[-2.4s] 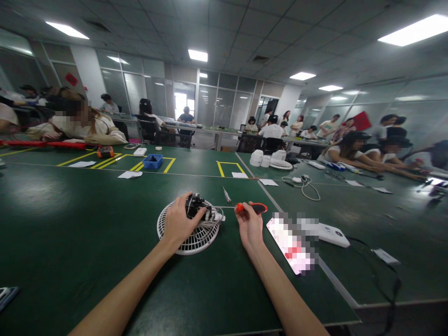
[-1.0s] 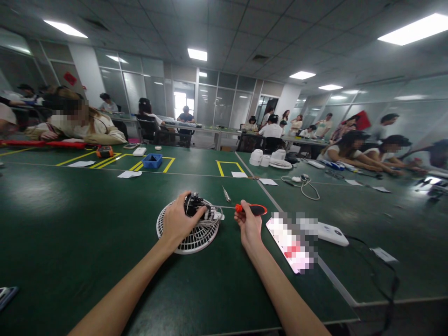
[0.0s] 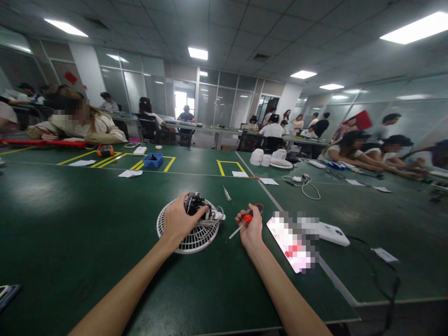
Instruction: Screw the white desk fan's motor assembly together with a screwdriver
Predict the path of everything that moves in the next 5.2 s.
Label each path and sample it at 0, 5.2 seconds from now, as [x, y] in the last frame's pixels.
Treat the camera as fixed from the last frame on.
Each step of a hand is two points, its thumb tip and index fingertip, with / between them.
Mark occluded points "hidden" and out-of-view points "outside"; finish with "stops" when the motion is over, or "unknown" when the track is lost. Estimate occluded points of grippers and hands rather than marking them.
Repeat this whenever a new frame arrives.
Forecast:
white fan grille with motor assembly: [191, 222] [30, 232]
orange and black screwdriver: [249, 217] [234, 220]
left hand: [205, 205]/[190, 193] [122, 205]/[119, 208]
right hand: [248, 202]/[250, 211] [226, 219]/[230, 207]

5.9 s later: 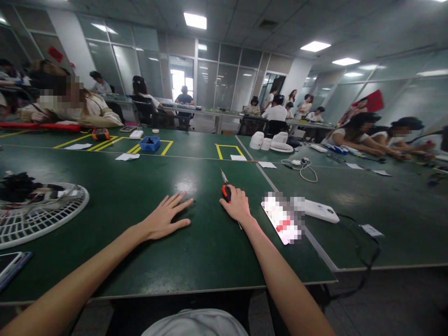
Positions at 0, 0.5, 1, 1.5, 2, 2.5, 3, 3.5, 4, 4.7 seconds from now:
white fan grille with motor assembly: [35, 207] [60, 201] [75, 198] [168, 188] [193, 191] stops
right hand: [222, 199]/[226, 187] [195, 205]/[195, 191] [187, 212]/[188, 199] [214, 194]/[206, 193] [221, 187]/[217, 186] [218, 189]/[215, 186] [212, 196]/[208, 181] [205, 199]/[197, 189] [205, 198]/[196, 187] [226, 191]/[228, 188]

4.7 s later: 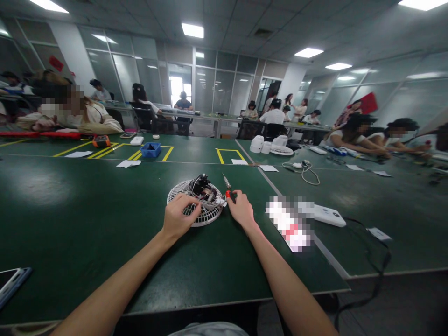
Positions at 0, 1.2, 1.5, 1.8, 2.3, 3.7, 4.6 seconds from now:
orange and black screwdriver: [232, 198] [238, 192] [241, 194] [241, 194] [240, 194] [235, 190] [236, 191]
left hand: [199, 203]/[199, 206] [201, 203]/[200, 203] [199, 203]/[199, 204] [201, 204]/[201, 204] [201, 204]/[200, 204] [192, 196]/[194, 194] [197, 197]/[187, 178]
right hand: [229, 198]/[231, 194] [235, 184]/[242, 189] [241, 185]/[248, 190] [241, 186]/[247, 191] [240, 185]/[247, 192] [231, 188]/[241, 185] [233, 185]/[238, 189]

